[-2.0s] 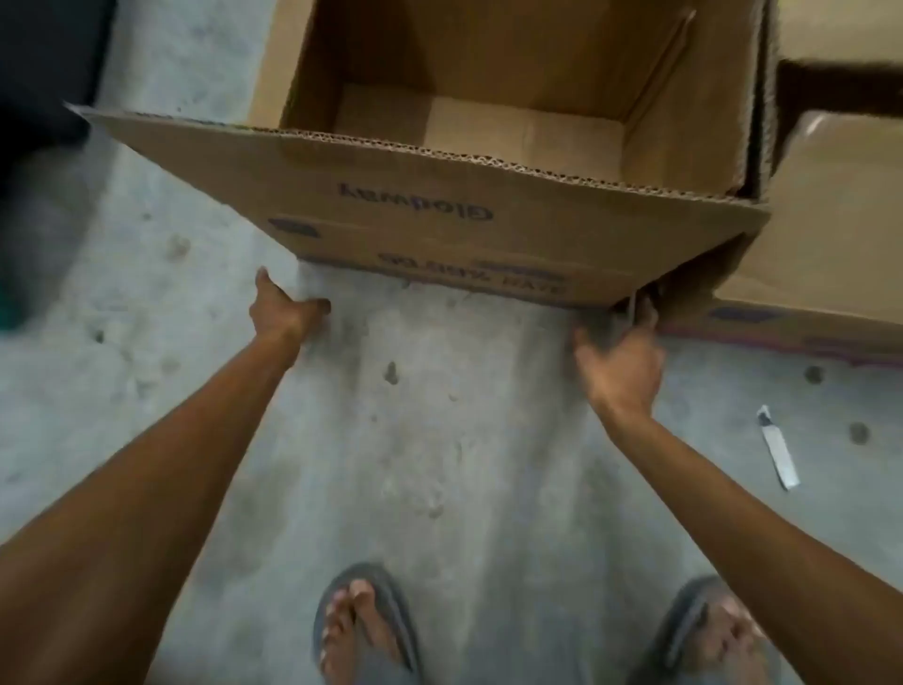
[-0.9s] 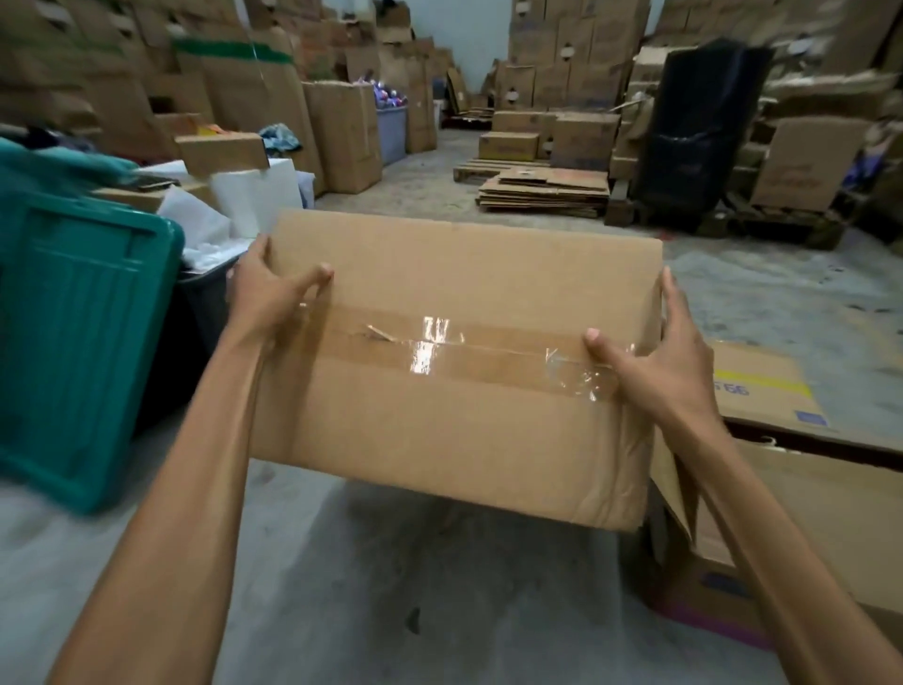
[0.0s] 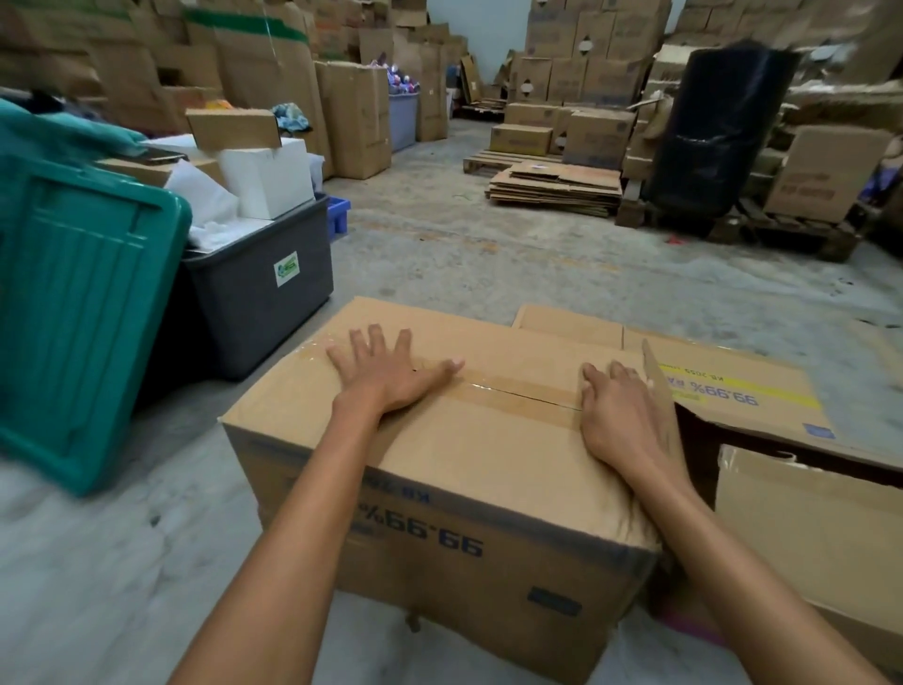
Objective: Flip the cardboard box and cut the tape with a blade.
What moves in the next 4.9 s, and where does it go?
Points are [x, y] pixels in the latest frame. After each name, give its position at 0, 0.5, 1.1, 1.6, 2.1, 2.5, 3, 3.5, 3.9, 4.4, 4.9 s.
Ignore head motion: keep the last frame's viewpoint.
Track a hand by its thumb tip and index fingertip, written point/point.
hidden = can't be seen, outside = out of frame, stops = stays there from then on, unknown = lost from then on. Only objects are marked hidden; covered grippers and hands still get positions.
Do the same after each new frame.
cardboard box with gray stripe: [444, 480] [430, 453] stops
small white-handled blade: hidden hidden outside outside [511, 290] [334, 282] [338, 297] [309, 305] [265, 332] [268, 341] [261, 343]
left hand: [453, 355]/[405, 327] [413, 360]/[401, 335] [488, 378]/[459, 343] [509, 380]/[480, 345] [419, 371]/[399, 344] [352, 348]/[286, 342] [311, 349]/[280, 363] [283, 356]/[258, 370] [240, 368]/[228, 379] [230, 372]/[238, 379] [232, 371]/[244, 380]
right hand: [592, 385]/[589, 375] [663, 504]/[663, 461] outside outside [530, 282]/[529, 294] [359, 274]/[360, 281] [356, 291]/[353, 305] [314, 301]/[310, 307] [279, 330]/[270, 342] [278, 338]/[275, 354] [277, 347]/[271, 366]

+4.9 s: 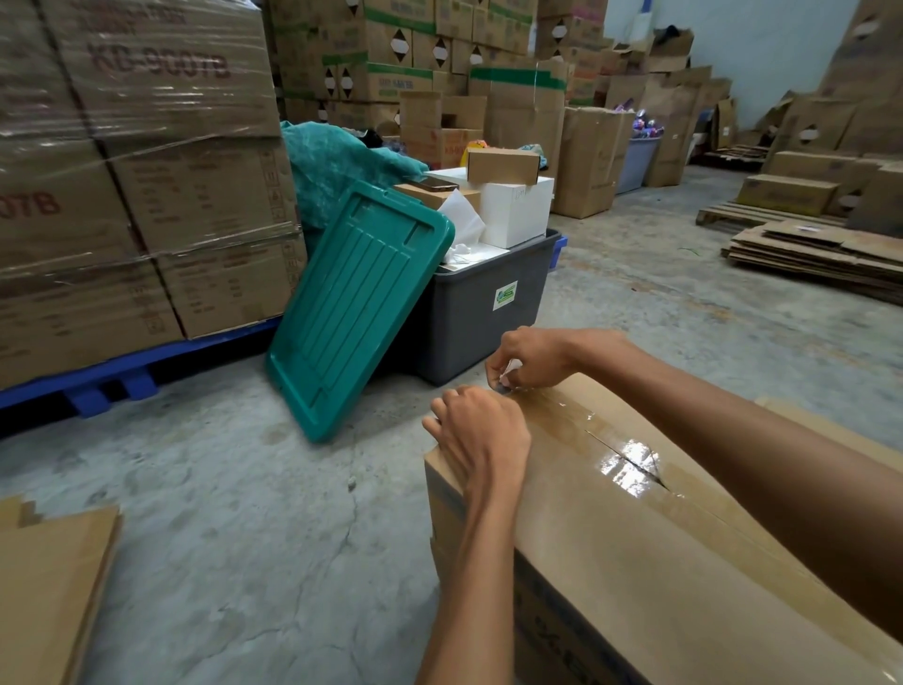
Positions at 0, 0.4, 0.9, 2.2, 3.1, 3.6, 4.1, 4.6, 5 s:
cardboard box with gray stripe: [642, 558] [642, 558] [642, 558] [642, 558] [636, 555] [635, 558] [625, 559] [654, 576] [592, 531]
small white-handled blade: [508, 374] [521, 373] [520, 372] [514, 374] [526, 379] [522, 387] [523, 395] [597, 437] [575, 426]
left hand: [471, 392]/[473, 400] [479, 390]/[477, 401] [490, 380]/[484, 386] [479, 382]/[482, 391] [495, 390]/[493, 408] [496, 389]/[492, 404] [494, 390]/[488, 399] [484, 388]/[479, 400] [435, 356]/[427, 379]
right hand: [510, 378]/[502, 396] [520, 376]/[509, 386] [512, 370]/[507, 378] [510, 371]/[506, 382] [528, 366]/[525, 362] [527, 377]/[520, 369] [532, 382]/[526, 383] [602, 423]/[592, 426] [580, 413]/[571, 414]

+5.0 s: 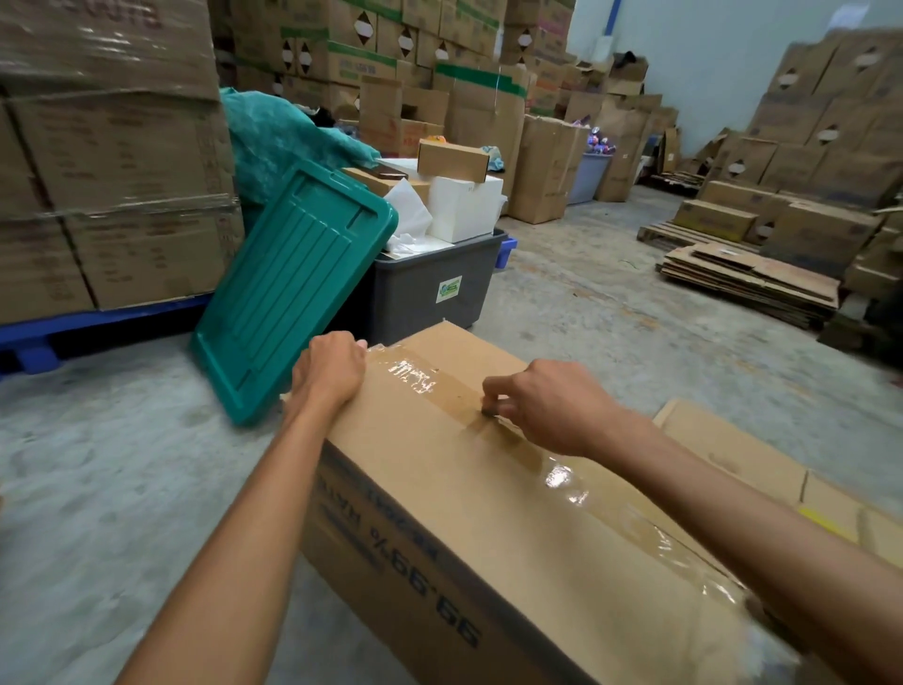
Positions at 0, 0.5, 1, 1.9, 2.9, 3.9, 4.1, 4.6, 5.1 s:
cardboard box with gray stripe: [501, 508] [502, 504] [488, 521] [476, 514] [530, 548] [538, 556] stops
small white-handled blade: [490, 408] [493, 410] [554, 456] [688, 532] [778, 590] [807, 580] [800, 570] [780, 590] [782, 587]
left hand: [363, 337]/[354, 360] [372, 336]/[352, 355] [402, 363]/[369, 337] [512, 407]/[510, 376] [631, 479]/[609, 428] [686, 519]/[639, 449] [744, 564]/[680, 471] [786, 673]/[717, 508] [794, 652]/[723, 515]
right hand: [494, 396]/[487, 397] [502, 399]/[491, 403] [572, 453]/[551, 445] [707, 528]/[680, 509] [799, 594]/[783, 583] [817, 589]/[802, 560] [800, 565]/[799, 556] [770, 584]/[783, 567] [766, 586]/[784, 566]

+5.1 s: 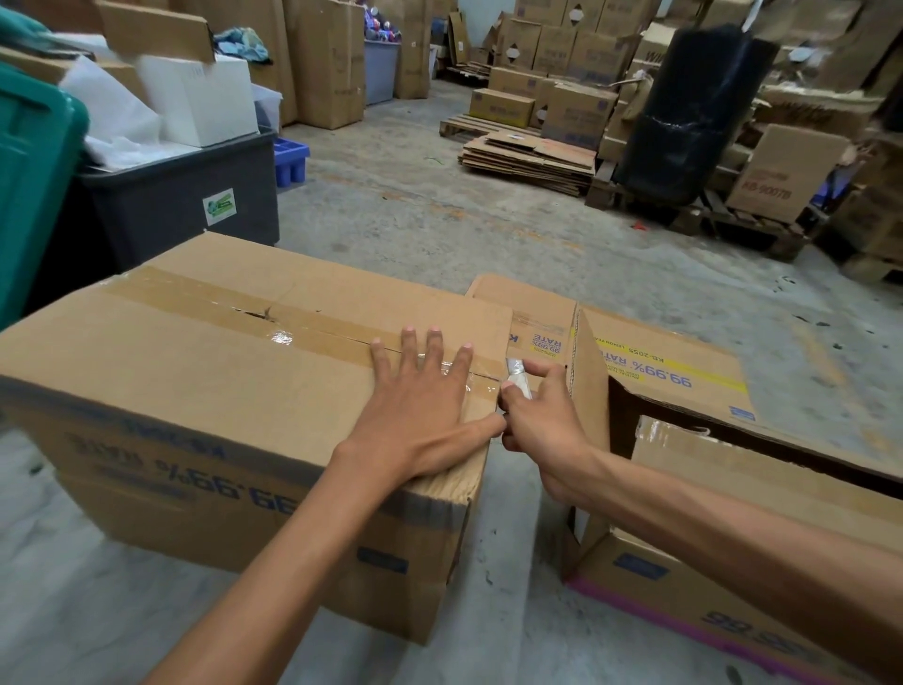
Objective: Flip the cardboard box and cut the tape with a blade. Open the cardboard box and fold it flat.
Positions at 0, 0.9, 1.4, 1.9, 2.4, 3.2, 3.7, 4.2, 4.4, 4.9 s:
cardboard box with gray stripe: [268, 421] [268, 421] [268, 421] [268, 421] [268, 421] [268, 421] [268, 421] [268, 421] [248, 410] [299, 403]
small white-handled blade: [518, 377] [520, 382] [522, 380] [514, 380] [507, 395] [539, 489] [491, 661] outside stops
left hand: [507, 412]/[468, 337] [511, 410]/[473, 362] [510, 414]/[481, 405] [451, 372]/[451, 328] [452, 369]/[448, 326] [464, 353]/[453, 315] [473, 360]/[460, 322] [379, 325]/[373, 307] [223, 294]/[179, 283] [121, 274]/[84, 313]
right hand: [507, 380]/[518, 362] [505, 382]/[517, 371] [507, 383]/[517, 366] [504, 378]/[501, 371] [511, 390]/[497, 386] [559, 493]/[552, 472] outside/[501, 671] [534, 395]/[510, 399] [478, 365]/[482, 379] [490, 329]/[483, 339]

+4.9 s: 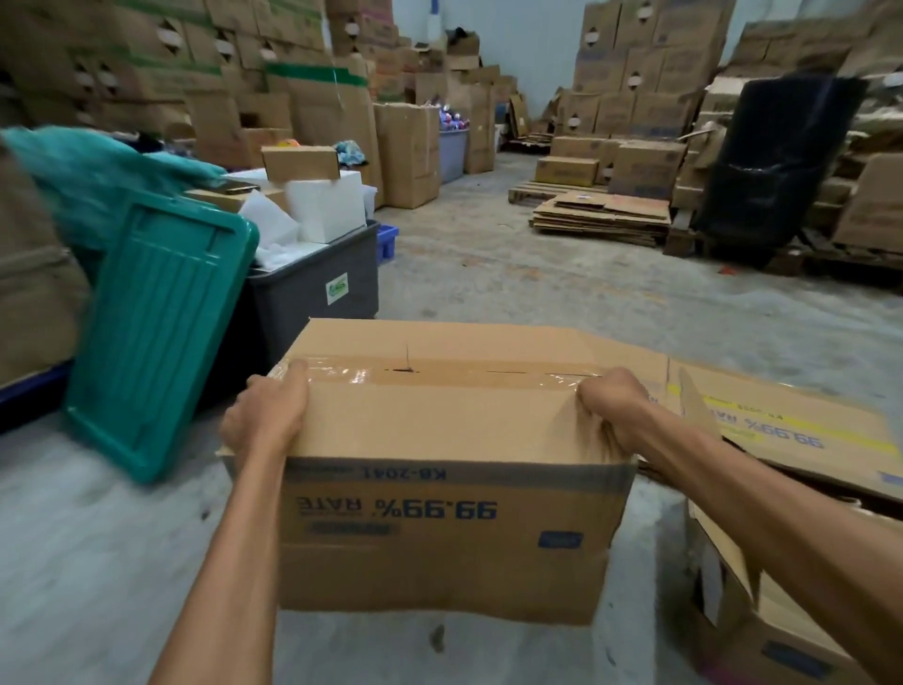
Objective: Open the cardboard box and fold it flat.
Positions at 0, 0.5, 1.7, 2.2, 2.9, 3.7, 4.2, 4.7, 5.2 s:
cardboard box with gray stripe: [437, 466] [437, 475] [448, 466] [509, 448] [415, 425] [366, 546] [368, 526] [366, 536] [383, 542]
left hand: [291, 358]/[259, 389] [211, 343]/[270, 359] [388, 436]/[326, 394] [297, 311]/[310, 322] [265, 400]/[264, 399] [296, 548]/[277, 504] [361, 533]/[358, 495] [363, 546]/[357, 507] [253, 671]/[316, 555]
right hand: [591, 393]/[583, 402] [640, 324]/[594, 343] [518, 431]/[532, 429] [648, 370]/[641, 371] [658, 488]/[591, 428] [452, 590]/[473, 516] [411, 528]/[431, 493] [406, 543]/[425, 507] outside/[410, 565]

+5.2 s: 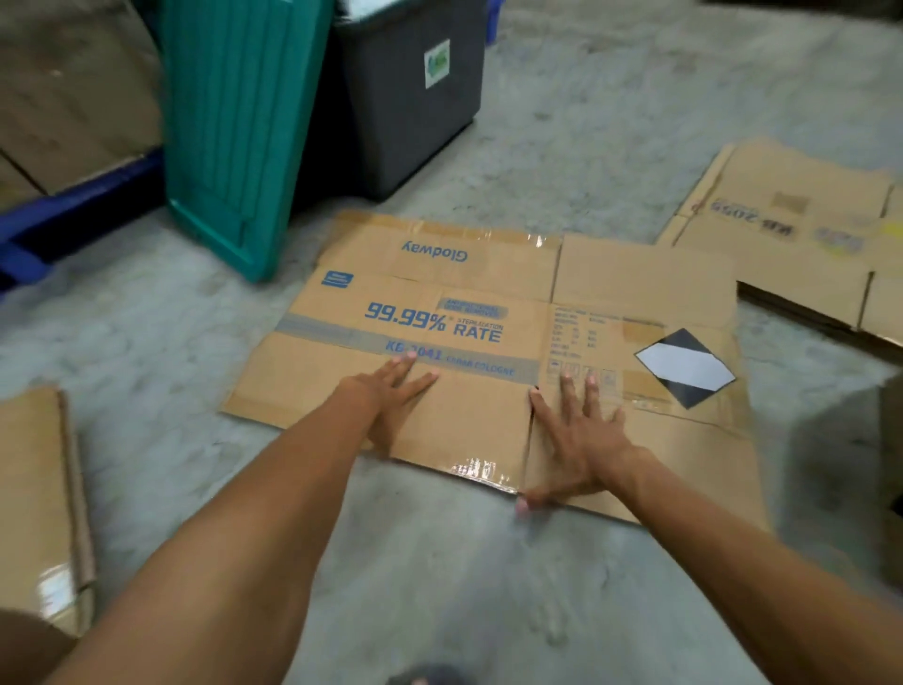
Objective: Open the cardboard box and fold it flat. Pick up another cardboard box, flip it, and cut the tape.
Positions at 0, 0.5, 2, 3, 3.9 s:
cardboard box with gray stripe: [508, 360] [505, 363] outside outside outside
cardboard box with pink stripe: [893, 452] [893, 452] [893, 452] [893, 452] outside
left hand: [382, 452]/[432, 364] [369, 451]/[404, 375] outside [893, 241]/[871, 238] outside
right hand: [518, 508]/[533, 387] [517, 508]/[506, 392] outside outside outside

